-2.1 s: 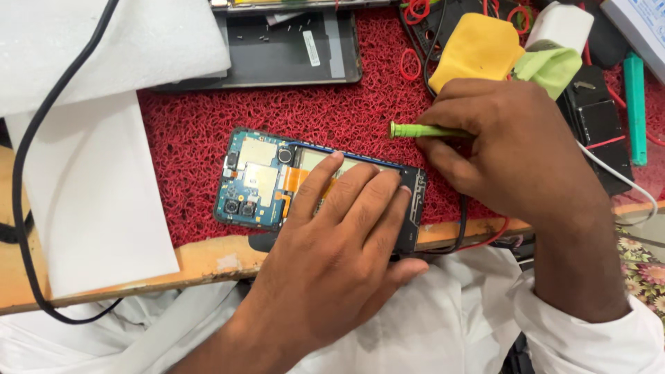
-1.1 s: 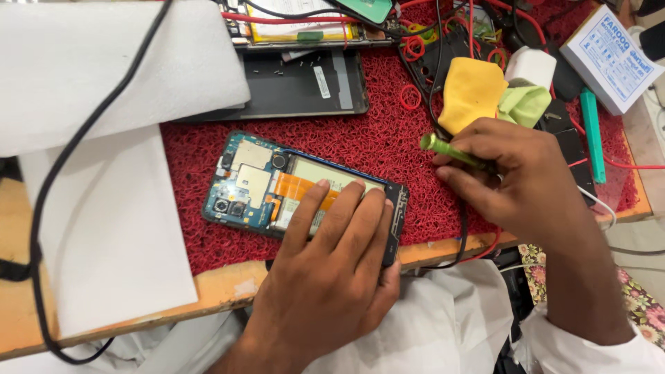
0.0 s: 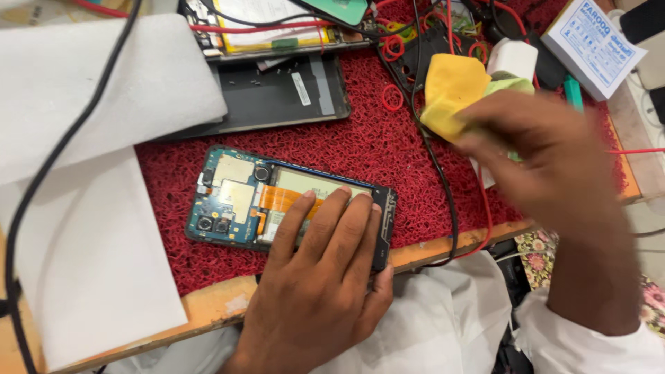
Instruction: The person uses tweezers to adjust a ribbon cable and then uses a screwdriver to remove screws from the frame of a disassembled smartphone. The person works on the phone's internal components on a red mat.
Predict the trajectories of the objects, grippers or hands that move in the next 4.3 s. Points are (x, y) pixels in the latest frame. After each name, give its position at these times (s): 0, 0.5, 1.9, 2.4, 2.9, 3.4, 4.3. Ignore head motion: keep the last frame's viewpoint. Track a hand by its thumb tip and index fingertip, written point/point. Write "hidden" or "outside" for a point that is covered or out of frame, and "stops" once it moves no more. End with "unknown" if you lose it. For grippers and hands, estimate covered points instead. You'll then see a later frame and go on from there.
green precision screwdriver: (462, 127) (398, 102) (382, 128) stops
silver metal tweezers: hidden (593, 237) (454, 192) (460, 194) (469, 214) (442, 266) (464, 217)
left hand: (386, 274)/(368, 211) (404, 267)/(395, 207) (390, 268)/(384, 205) (392, 268)/(386, 204) (406, 272)/(389, 211) (387, 274)/(391, 257) (404, 301)/(392, 290)
right hand: (462, 140)/(462, 122) (416, 122)/(450, 70) (445, 199)/(443, 180) (443, 189)/(440, 174) (455, 209)/(457, 195) (431, 276)/(418, 256) (454, 237)/(474, 210)

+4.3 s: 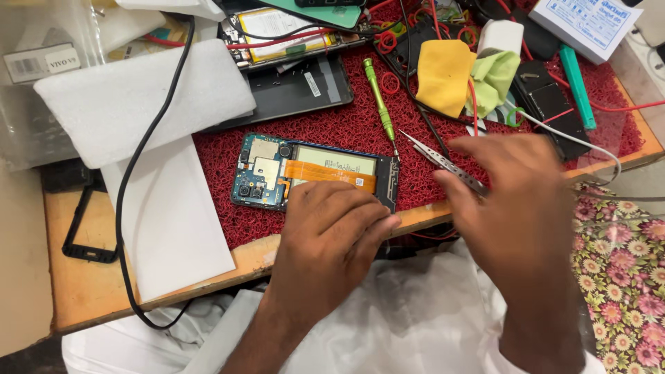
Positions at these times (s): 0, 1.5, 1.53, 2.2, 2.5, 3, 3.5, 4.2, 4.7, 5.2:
silver metal tweezers: (453, 169) (448, 169) (448, 169) (448, 169) (448, 169) (448, 169) (450, 172) (435, 212) (431, 207) (429, 208)
left hand: (393, 224)/(382, 214) (358, 232)/(344, 212) (357, 232)/(343, 211) (359, 231)/(345, 213) (358, 231)/(346, 212) (360, 234)/(350, 214) stops
right hand: (438, 179)/(450, 154) (379, 202)/(373, 188) (378, 202)/(373, 188) (372, 201)/(372, 189) (369, 201)/(368, 188) (378, 215)/(384, 197) (434, 194)/(443, 168) (429, 228)/(427, 208) (422, 224)/(424, 210) (423, 218)/(420, 206)

